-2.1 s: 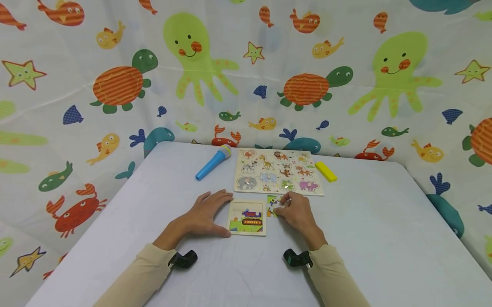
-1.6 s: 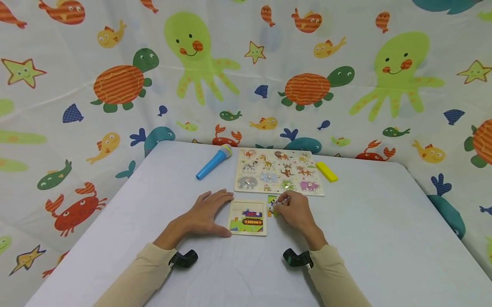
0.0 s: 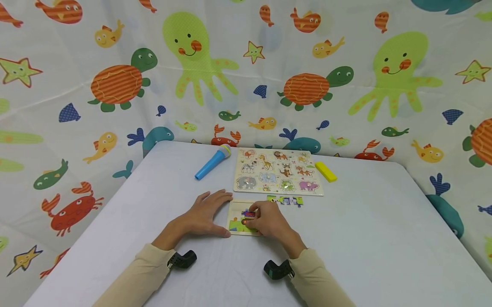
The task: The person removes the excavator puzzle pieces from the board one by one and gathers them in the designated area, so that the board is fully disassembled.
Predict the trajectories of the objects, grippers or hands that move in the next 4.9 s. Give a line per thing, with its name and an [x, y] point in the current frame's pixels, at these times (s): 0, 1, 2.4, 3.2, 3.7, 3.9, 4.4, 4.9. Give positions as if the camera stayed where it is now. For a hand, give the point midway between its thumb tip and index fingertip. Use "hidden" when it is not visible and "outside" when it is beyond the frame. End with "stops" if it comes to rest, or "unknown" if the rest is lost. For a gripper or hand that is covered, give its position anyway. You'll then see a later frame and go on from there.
purple and red excavator cab puzzle piece: [247, 216] [248, 215] [252, 209] [274, 200] [282, 202] [285, 206] [286, 210] [286, 211]
right hand: [242, 219] [243, 219] [248, 210] [271, 200] [279, 203] [282, 206] [284, 209] [283, 211]

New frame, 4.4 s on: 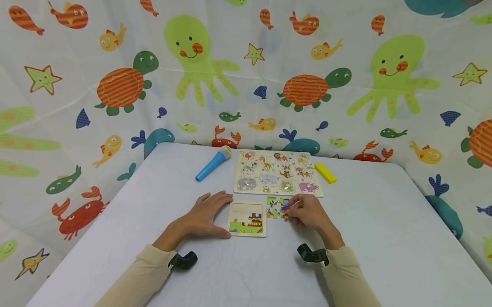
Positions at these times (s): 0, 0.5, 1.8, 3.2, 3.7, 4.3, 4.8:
purple and red excavator rear puzzle piece: [258, 218] [258, 218] [258, 218] [258, 218] [255, 217] [256, 216] [267, 210]
right hand: [284, 210] [283, 211] [285, 209] [250, 221] [250, 222] [250, 219] [263, 211]

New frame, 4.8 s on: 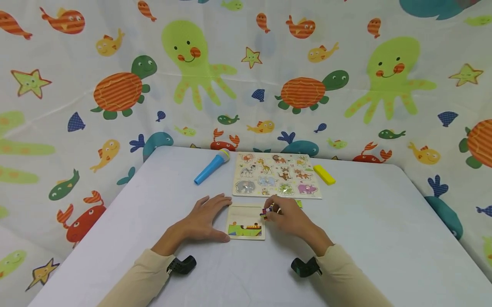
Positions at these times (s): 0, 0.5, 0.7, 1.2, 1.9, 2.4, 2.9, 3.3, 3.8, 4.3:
purple and red excavator rear puzzle piece: [266, 212] [289, 209] [293, 209] [297, 213] [297, 213] [297, 213] [297, 213] [297, 213] [297, 213] hidden
right hand: [262, 213] [282, 210] [286, 210] [294, 212] [293, 213] [296, 212] [298, 214] [297, 216] [297, 215] [290, 210]

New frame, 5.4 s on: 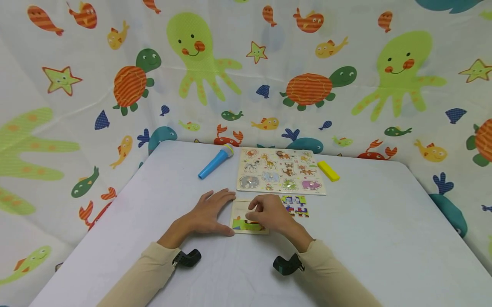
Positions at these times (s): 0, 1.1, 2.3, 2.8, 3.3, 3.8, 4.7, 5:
green and blue corner puzzle piece: [238, 224] [237, 224] [238, 221] [241, 217] [255, 215] [267, 216] [275, 222] [274, 223]
right hand: [243, 215] [231, 225] [234, 221] [238, 214] [250, 209] [262, 211] [271, 219] [271, 220]

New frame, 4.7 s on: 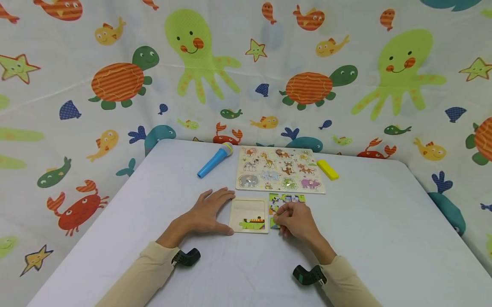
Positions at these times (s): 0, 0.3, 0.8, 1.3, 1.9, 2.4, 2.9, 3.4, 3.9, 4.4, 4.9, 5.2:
right hand: [271, 219] [271, 219] [271, 221] [271, 222] [267, 220] [251, 222] [243, 225] [245, 227] [245, 226] [247, 223] [248, 221] [250, 218]

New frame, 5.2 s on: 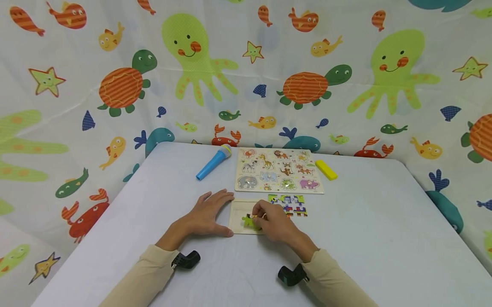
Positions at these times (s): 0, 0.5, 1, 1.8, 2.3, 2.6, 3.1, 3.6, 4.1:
green excavator track edge puzzle piece: [249, 222] [259, 221] [277, 219] [287, 222] [287, 223] [287, 224] [288, 225] hidden hidden
right hand: [249, 219] [260, 217] [277, 216] [286, 220] [289, 222] [291, 223] [290, 221] [275, 218] [256, 221]

